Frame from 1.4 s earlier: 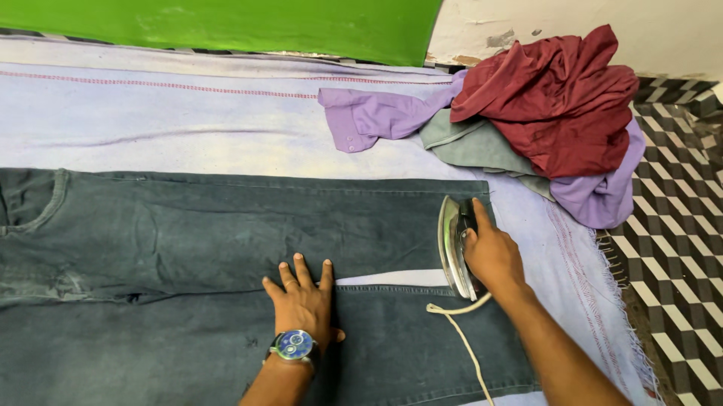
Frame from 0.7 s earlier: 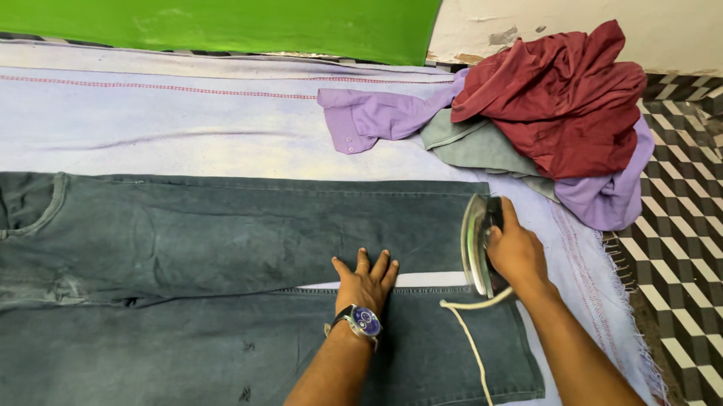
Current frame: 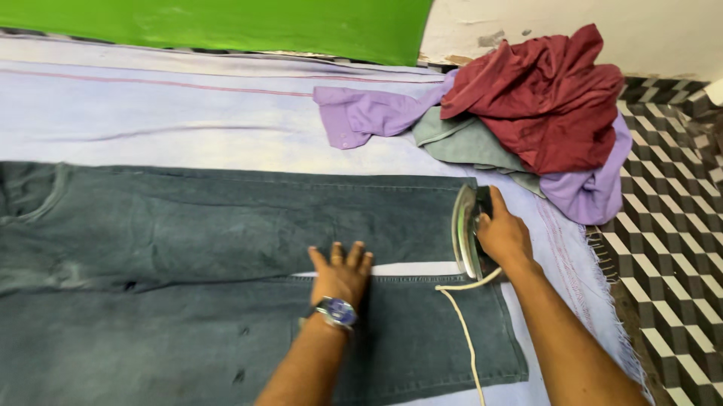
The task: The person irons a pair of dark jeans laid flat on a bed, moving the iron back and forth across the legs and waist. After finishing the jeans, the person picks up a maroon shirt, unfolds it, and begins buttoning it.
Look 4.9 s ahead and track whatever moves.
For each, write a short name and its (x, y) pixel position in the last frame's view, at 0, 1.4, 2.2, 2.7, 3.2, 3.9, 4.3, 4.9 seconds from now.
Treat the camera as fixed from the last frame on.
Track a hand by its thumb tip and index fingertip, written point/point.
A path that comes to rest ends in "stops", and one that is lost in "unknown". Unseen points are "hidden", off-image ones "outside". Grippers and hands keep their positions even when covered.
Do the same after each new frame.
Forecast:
steel clothes iron with black handle: (471, 231) (319, 259) (216, 274) (227, 275) (203, 267) (155, 269) (117, 252) (102, 244)
left hand: (355, 289)/(371, 242) (170, 317)/(146, 267) (163, 349)/(135, 274) (141, 338)/(140, 270) (135, 317)/(132, 268) (114, 319)/(88, 269) (106, 319)/(79, 273) (60, 298)/(27, 272)
right hand: (482, 218)/(494, 185) (331, 251)/(313, 229) (225, 266)/(209, 248) (239, 265)/(225, 247) (220, 261)/(203, 244) (166, 255)/(150, 234) (128, 239)/(111, 219) (112, 230)/(92, 208)

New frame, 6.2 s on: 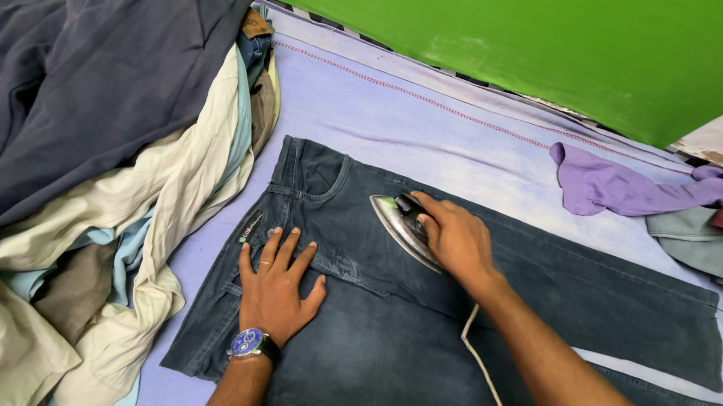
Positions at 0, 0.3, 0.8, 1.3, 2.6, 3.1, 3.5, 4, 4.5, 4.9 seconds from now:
steel clothes iron with black handle: (407, 229) (370, 215) (330, 207) (329, 189) (443, 256) (453, 285) (460, 284) (541, 319) (459, 274) (485, 272)
left hand: (321, 278)/(313, 244) (320, 277)/(312, 242) (321, 276)/(313, 241) (319, 277)/(311, 241) (316, 277)/(310, 242) (347, 261)/(332, 243) (404, 279)/(395, 246) (397, 280)/(391, 246) (406, 284)/(410, 247) (426, 294)/(408, 249)
right hand: (421, 216)/(415, 192) (384, 203)/(377, 179) (348, 201)/(342, 176) (344, 177)/(345, 151) (449, 241)/(451, 206) (464, 268)/(456, 244) (467, 269)/(459, 238) (554, 299)/(555, 268) (460, 251)/(462, 217) (496, 250)/(499, 219)

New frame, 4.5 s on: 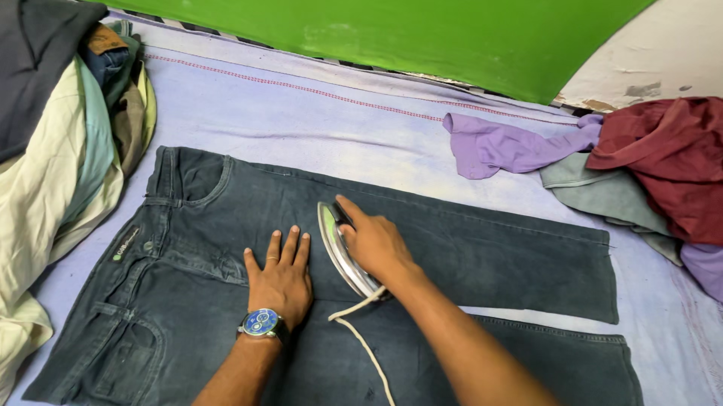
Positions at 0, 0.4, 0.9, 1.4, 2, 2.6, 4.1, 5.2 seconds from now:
steel clothes iron with black handle: (345, 248) (373, 241) (416, 248) (435, 257) (452, 259) (473, 265) (509, 277) (568, 293)
left hand: (304, 269)/(304, 232) (324, 275)/(302, 234) (322, 277)/(303, 235) (322, 276)/(304, 234) (324, 279)/(305, 238) (323, 282)/(303, 241) (423, 296)/(413, 246) (428, 299)/(417, 249)
right hand: (340, 226)/(339, 192) (378, 218)/(380, 188) (422, 226)/(430, 195) (442, 236)/(447, 204) (460, 238)/(467, 208) (479, 243)/(487, 213) (517, 256)/(525, 228) (574, 272)/(584, 241)

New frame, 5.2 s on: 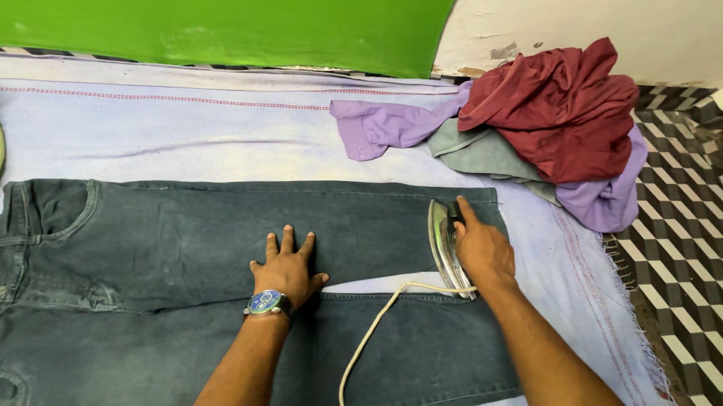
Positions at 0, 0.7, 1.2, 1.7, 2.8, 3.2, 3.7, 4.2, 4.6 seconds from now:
steel clothes iron with black handle: (448, 246) (513, 260) (572, 284) (572, 284) (414, 231) (439, 235) (468, 217) (481, 228) (484, 234)
dark jeans: (226, 299) (226, 299) (226, 299) (241, 299) (231, 300) stops
left hand: (326, 280)/(311, 232) (324, 283)/(311, 233) (337, 290)/(331, 242) (335, 288)/(336, 284) (334, 283)/(324, 233) stops
right hand: (456, 225)/(462, 196) (522, 237)/(533, 214) (493, 270)/(490, 245) (504, 271)/(496, 268) (413, 214)/(422, 180) (444, 218)/(455, 182) (477, 204)/(490, 170) (493, 215)/(506, 181) (492, 221)/(501, 185)

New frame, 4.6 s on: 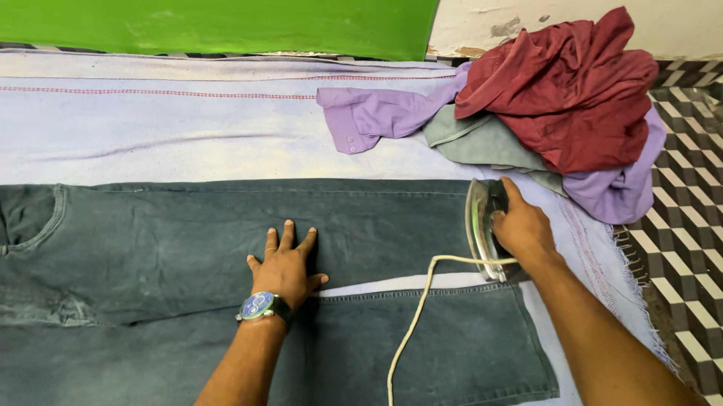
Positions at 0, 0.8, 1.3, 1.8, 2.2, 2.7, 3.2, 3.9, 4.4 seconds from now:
steel clothes iron with black handle: (488, 228) (380, 253) (371, 260) (436, 245) (308, 249) (295, 220) (388, 219) (249, 267) (89, 278)
left hand: (324, 282)/(313, 227) (302, 313)/(290, 269) (292, 308)/(247, 262) (249, 318)/(220, 263) (242, 297)/(212, 245) (254, 291)/(206, 238) (232, 309)/(198, 251) (54, 365)/(46, 295) (74, 316)/(42, 277)
right hand: (497, 214)/(507, 174) (393, 244)/(383, 219) (381, 252)/(365, 233) (451, 241)/(436, 220) (323, 245)/(308, 219) (316, 208)/(301, 188) (408, 209)/(400, 185) (272, 251)/(260, 224) (107, 254)/(94, 234)

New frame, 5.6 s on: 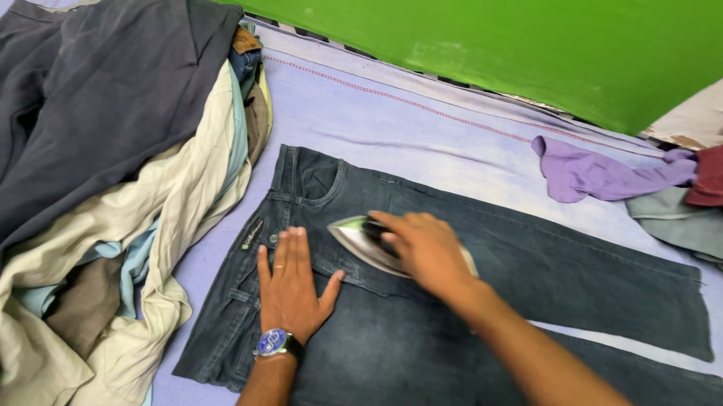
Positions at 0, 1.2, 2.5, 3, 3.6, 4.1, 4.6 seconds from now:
steel clothes iron with black handle: (371, 244) (470, 245) (513, 258) (570, 292) (526, 278) (573, 291) (587, 298)
left hand: (338, 272)/(297, 229) (333, 270)/(305, 245) (332, 272)/(309, 249) (331, 274)/(308, 251) (435, 261)/(420, 224) (445, 277)/(424, 228) (446, 282)/(423, 230)
right hand: (385, 237)/(374, 213) (482, 227)/(483, 207) (525, 239)/(527, 222) (588, 272)/(592, 255) (536, 257)/(531, 226) (591, 269)/(595, 244) (607, 276)/(613, 254)

